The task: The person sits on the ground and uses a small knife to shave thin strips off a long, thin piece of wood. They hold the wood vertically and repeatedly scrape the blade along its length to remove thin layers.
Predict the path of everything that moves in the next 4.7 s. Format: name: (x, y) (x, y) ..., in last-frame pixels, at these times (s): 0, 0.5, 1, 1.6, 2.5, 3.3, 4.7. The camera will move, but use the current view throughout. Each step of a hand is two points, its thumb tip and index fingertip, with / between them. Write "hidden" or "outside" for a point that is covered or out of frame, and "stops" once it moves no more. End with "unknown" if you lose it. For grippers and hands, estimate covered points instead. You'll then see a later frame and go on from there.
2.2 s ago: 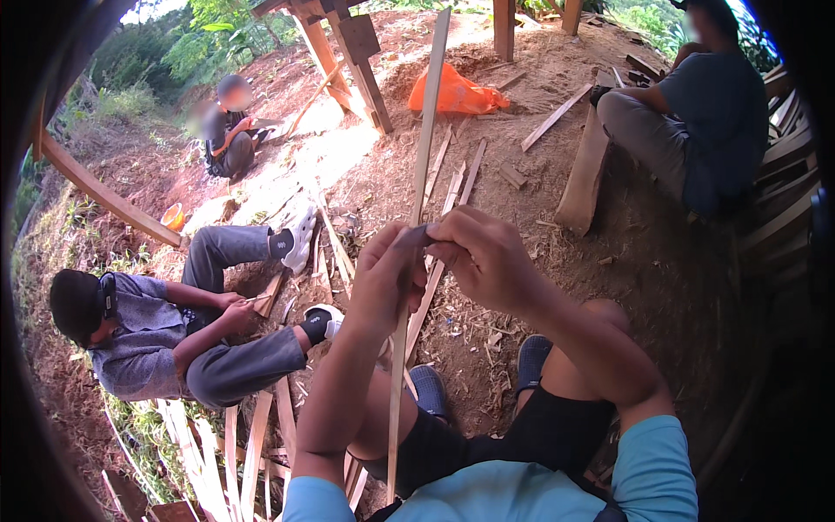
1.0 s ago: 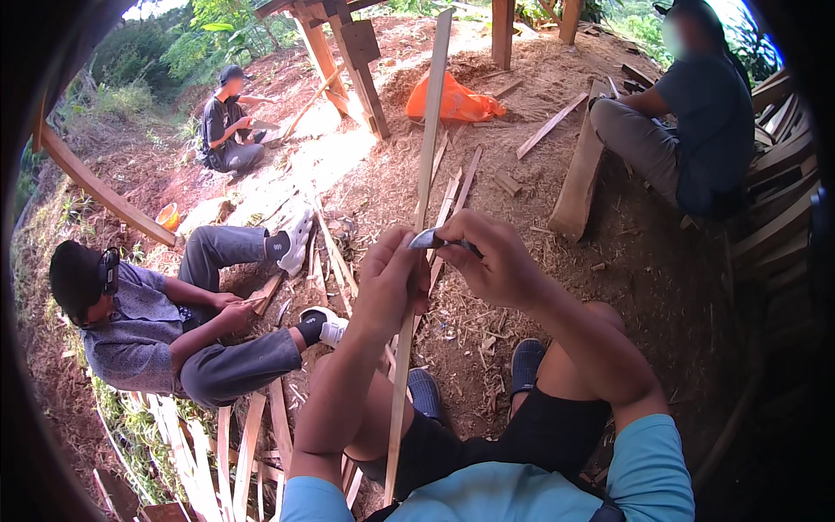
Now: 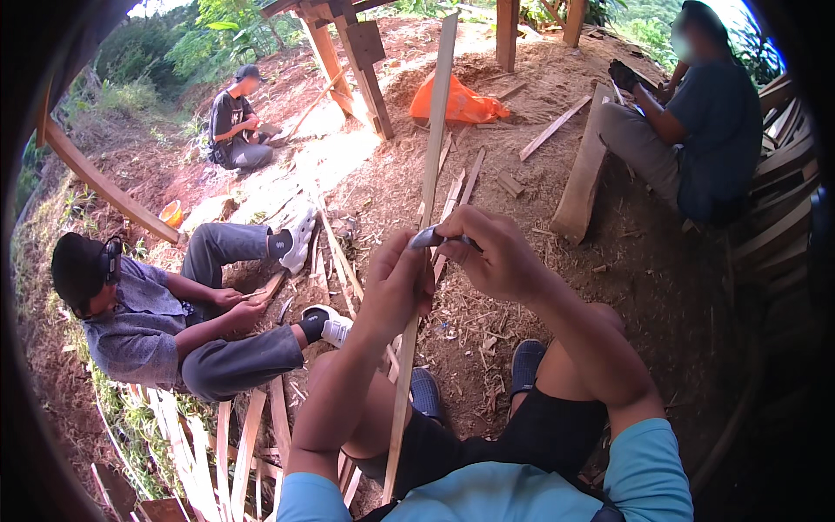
long thin wooden strip: (421, 258) (418, 256) (422, 258) (421, 257) (424, 247) (437, 249) (490, 238)
small knife with wooden handle: (447, 239) (448, 241) (448, 225) (453, 214) (456, 216) (465, 192) (507, 261)
left hand: (417, 241)/(432, 245) (417, 246)/(427, 246) (416, 236)/(425, 256) (414, 232)/(426, 249) (417, 233)/(429, 252) (434, 234)/(442, 256) (492, 444)/(490, 438)
right hand: (443, 246)/(450, 236) (441, 248)/(448, 239) (443, 231)/(451, 223) (443, 218)/(446, 207) (441, 222)/(452, 200) (457, 197)/(449, 176) (474, 216)/(478, 218)

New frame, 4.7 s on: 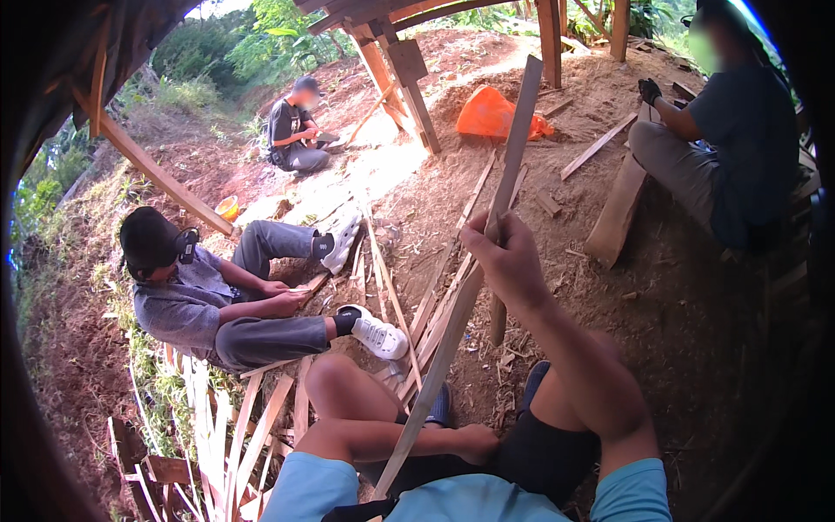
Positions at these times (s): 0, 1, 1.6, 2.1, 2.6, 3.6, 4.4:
long thin wooden strip: (483, 254) (470, 250) (429, 247) (414, 251) (422, 257) (422, 257) (442, 262)
small knife with wooden handle: (497, 277) (532, 252) (469, 260) (470, 248) (458, 260) (447, 249) (476, 278)
left hand: (487, 457)/(488, 451) (473, 248)/(485, 241) (423, 240)/(438, 243) (406, 246)/(420, 259) (415, 251)/(429, 258) (421, 261)/(431, 274) (435, 278)/(451, 279)
right hand: (468, 233)/(474, 235) (498, 210)/(510, 226) (452, 266)/(454, 238) (457, 258)/(455, 235) (445, 267)/(440, 246) (445, 252)/(442, 234) (445, 239)/(450, 247)

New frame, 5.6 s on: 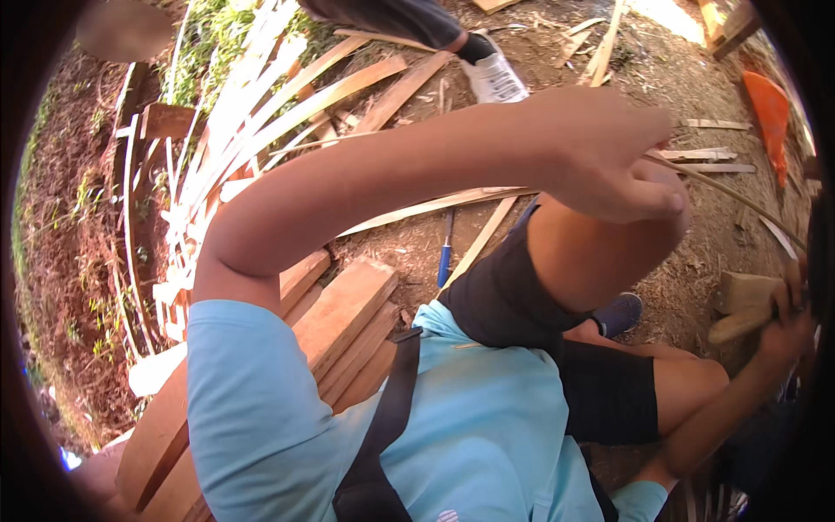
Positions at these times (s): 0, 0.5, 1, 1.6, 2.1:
long thin wooden strip: (659, 159) (714, 192) (652, 227) (774, 206) (805, 228)
left hand: (665, 202)/(632, 157) (715, 206)/(670, 200) (738, 248)/(684, 233) (776, 202)/(769, 215) (813, 243)/(794, 234)

